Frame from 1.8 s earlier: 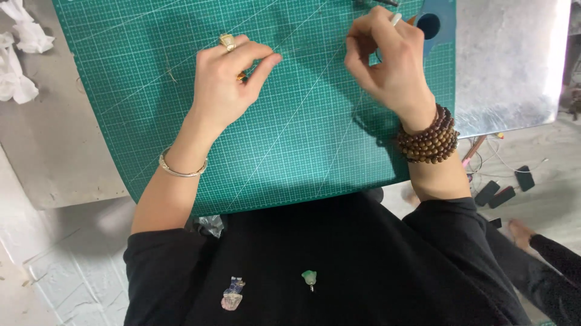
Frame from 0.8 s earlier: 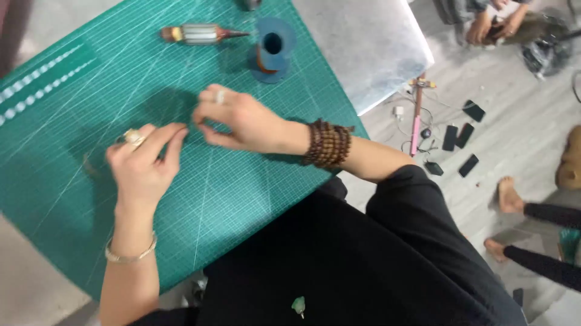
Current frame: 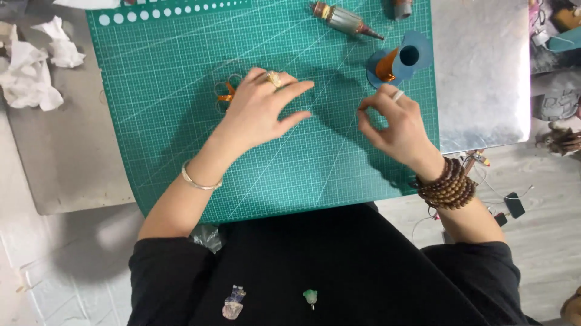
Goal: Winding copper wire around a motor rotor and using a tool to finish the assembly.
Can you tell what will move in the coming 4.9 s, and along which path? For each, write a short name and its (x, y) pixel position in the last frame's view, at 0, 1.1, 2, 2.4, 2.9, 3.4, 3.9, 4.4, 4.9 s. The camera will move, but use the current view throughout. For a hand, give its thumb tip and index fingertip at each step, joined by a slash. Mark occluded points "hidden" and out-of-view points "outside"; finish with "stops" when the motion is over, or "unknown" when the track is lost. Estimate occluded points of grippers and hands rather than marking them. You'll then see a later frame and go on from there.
motor rotor with copper commutator: (345, 21) (345, 21) (342, 61) (368, 35) (373, 32) (378, 35) (377, 33) (373, 31) (374, 28)
thin copper wire strand: (356, 107) (322, 80) (299, 73) (315, 37) (330, 28) (334, 35) (339, 44) (342, 40) (345, 36)
left hand: (311, 112)/(310, 87) (298, 92)/(304, 89) (285, 69)/(292, 64) (308, 25)/(305, 28) (322, 19)/(312, 19) (313, 20)/(306, 26) (329, 44)/(326, 31) (331, 37)/(326, 34) (335, 29)/(323, 34)
right hand: (360, 109)/(363, 109) (344, 73)/(339, 77) (336, 62)/(323, 59) (360, 37)/(344, 21) (362, 40)/(351, 22) (383, 43)/(363, 25) (378, 38)/(362, 25) (375, 36)/(357, 25) (374, 31)/(356, 26)

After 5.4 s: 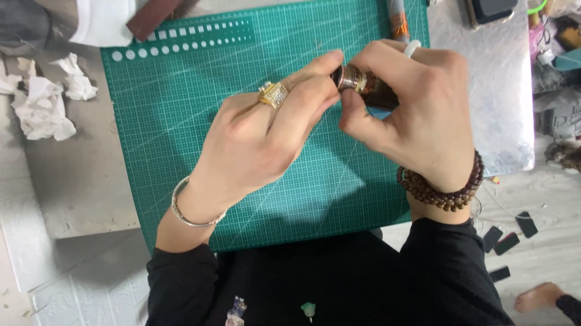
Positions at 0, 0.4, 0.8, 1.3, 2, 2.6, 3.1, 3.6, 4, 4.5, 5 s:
motor rotor with copper commutator: (372, 87) (374, 86) (375, 87) (380, 84) (368, 101) (358, 74) (383, 55) (360, 75) (358, 88) (351, 90) (353, 95)
thin copper wire strand: (339, 95) (339, 95) (342, 96) (347, 98) (338, 97) (342, 85) (346, 74) (344, 80) (334, 81) (335, 77) (339, 83)
left hand: (337, 88)/(318, 88) (327, 97)/(323, 89) (327, 98)/(328, 91) (333, 102)/(337, 104) (335, 99)/(329, 97) (319, 77)/(326, 85) (328, 80)/(327, 82) (332, 88)/(332, 88) (322, 83)/(322, 84) (324, 79)/(323, 80) (327, 86)/(326, 85)
right hand: (346, 85)/(363, 90) (338, 85)/(355, 89) (335, 90)/(348, 80) (356, 92)/(354, 83) (370, 115)/(351, 108) (320, 103)/(358, 65) (360, 57)/(362, 56) (362, 61)/(350, 69) (362, 66)/(346, 85) (350, 80)/(351, 93) (351, 81)/(350, 99)

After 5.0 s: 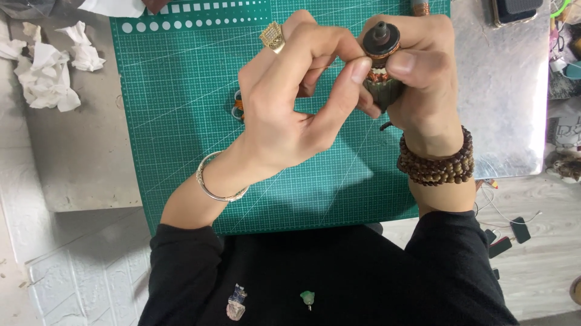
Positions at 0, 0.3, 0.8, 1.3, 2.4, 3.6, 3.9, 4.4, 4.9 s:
motor rotor with copper commutator: (381, 76) (376, 68) (362, 51) (371, 61) (352, 62) (374, 73) (372, 75) (374, 78) (379, 77)
thin copper wire strand: (372, 58) (366, 44) (355, 30) (363, 38) (353, 27) (364, 43) (366, 48) (366, 50) (369, 60)
left hand: (360, 61)/(358, 61) (355, 46)/(351, 51) (346, 34)/(341, 38) (353, 39)/(345, 49) (343, 27)/(339, 35) (356, 44)/(351, 53) (357, 47)/(352, 54) (355, 50)/(349, 57) (360, 63)/(351, 67)
right hand: (384, 58)/(375, 82) (384, 44)/(357, 73) (363, 48)/(347, 18) (383, 31)/(346, 56) (360, 38)/(348, 49) (388, 47)/(374, 16) (384, 57)/(381, 34) (382, 62)/(386, 35) (390, 57)/(392, 39)

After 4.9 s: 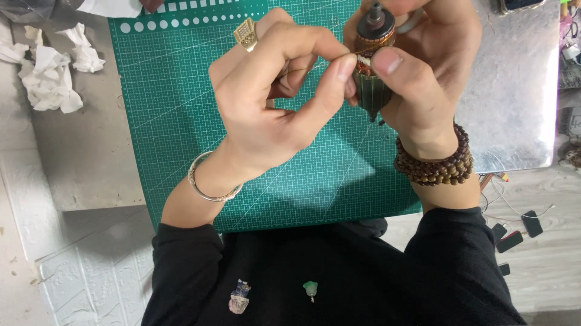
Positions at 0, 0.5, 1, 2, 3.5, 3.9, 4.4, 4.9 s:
motor rotor with copper commutator: (373, 71) (372, 74) (352, 54) (362, 64) (368, 73) (373, 71) (368, 69) (365, 63)
thin copper wire strand: (360, 53) (360, 46) (341, 27) (354, 37) (319, 58) (314, 58) (317, 57) (314, 44)
left hand: (350, 57)/(342, 62) (349, 50)/(345, 51) (336, 30)/(327, 42) (348, 38)/(337, 46) (354, 49)/(343, 53) (350, 47)/(343, 50) (352, 48)/(346, 50) (347, 37)/(338, 45)
right hand: (383, 50)/(385, 30) (389, 51)/(379, 29) (360, 37)/(338, 29) (376, 39)/(365, 34) (380, 41)/(336, 33) (362, 63)/(373, 25) (380, 50)/(372, 25) (357, 52)/(357, 22)

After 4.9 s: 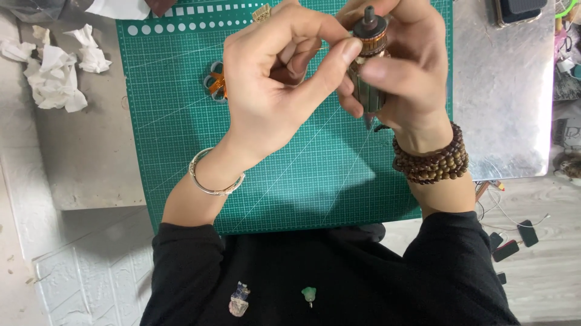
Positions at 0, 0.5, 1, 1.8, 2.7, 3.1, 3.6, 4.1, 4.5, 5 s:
motor rotor with copper commutator: (369, 69) (362, 56) (357, 60) (363, 61) (363, 64) (366, 65) (362, 63) (365, 66) (365, 70) (364, 65)
thin copper wire strand: (322, 49) (317, 41) (313, 41) (314, 46) (318, 46) (321, 52) (314, 42) (317, 47) (318, 52) (316, 47)
left hand: (354, 42)/(345, 50) (345, 36)/(337, 40) (336, 41)/(325, 47) (343, 45)/(333, 50) (345, 43)/(335, 50) (352, 48)/(339, 54) (346, 37)/(333, 42) (346, 44)/(334, 49) (353, 48)/(339, 56) (350, 44)/(337, 47)
right hand: (362, 58)/(363, 29) (372, 34)/(338, 20) (361, 40)/(345, 44) (355, 58)/(358, 0) (370, 45)/(349, 42) (358, 55)/(352, 51) (358, 48)/(358, 11) (372, 45)/(357, 45) (369, 57)/(353, 42) (354, 56)/(362, 26)

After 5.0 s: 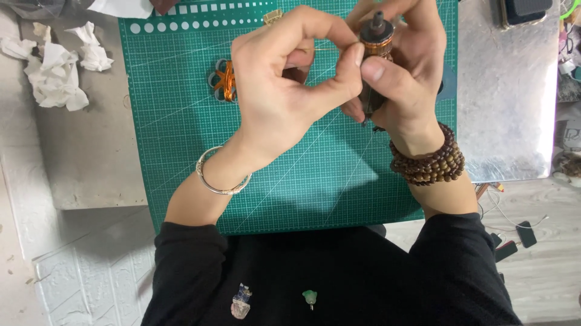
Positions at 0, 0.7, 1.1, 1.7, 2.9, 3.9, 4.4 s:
motor rotor with copper commutator: (374, 68) (375, 66) (377, 69) (356, 50) (360, 43) (376, 64) (358, 48)
thin copper wire strand: (326, 49) (331, 47) (332, 48) (320, 32) (320, 29) (332, 38) (323, 28)
left hand: (360, 46)/(347, 49) (364, 46)/(350, 52) (366, 47)/(353, 53) (352, 35)/(334, 41) (353, 29)/(339, 35) (362, 35)/(352, 38) (349, 25)/(340, 30)
right hand: (365, 59)/(372, 29) (382, 49)/(362, 48) (372, 54)/(361, 31) (368, 41)/(332, 7) (372, 31)/(340, 10) (384, 50)/(388, 18) (367, 34)/(348, 10)

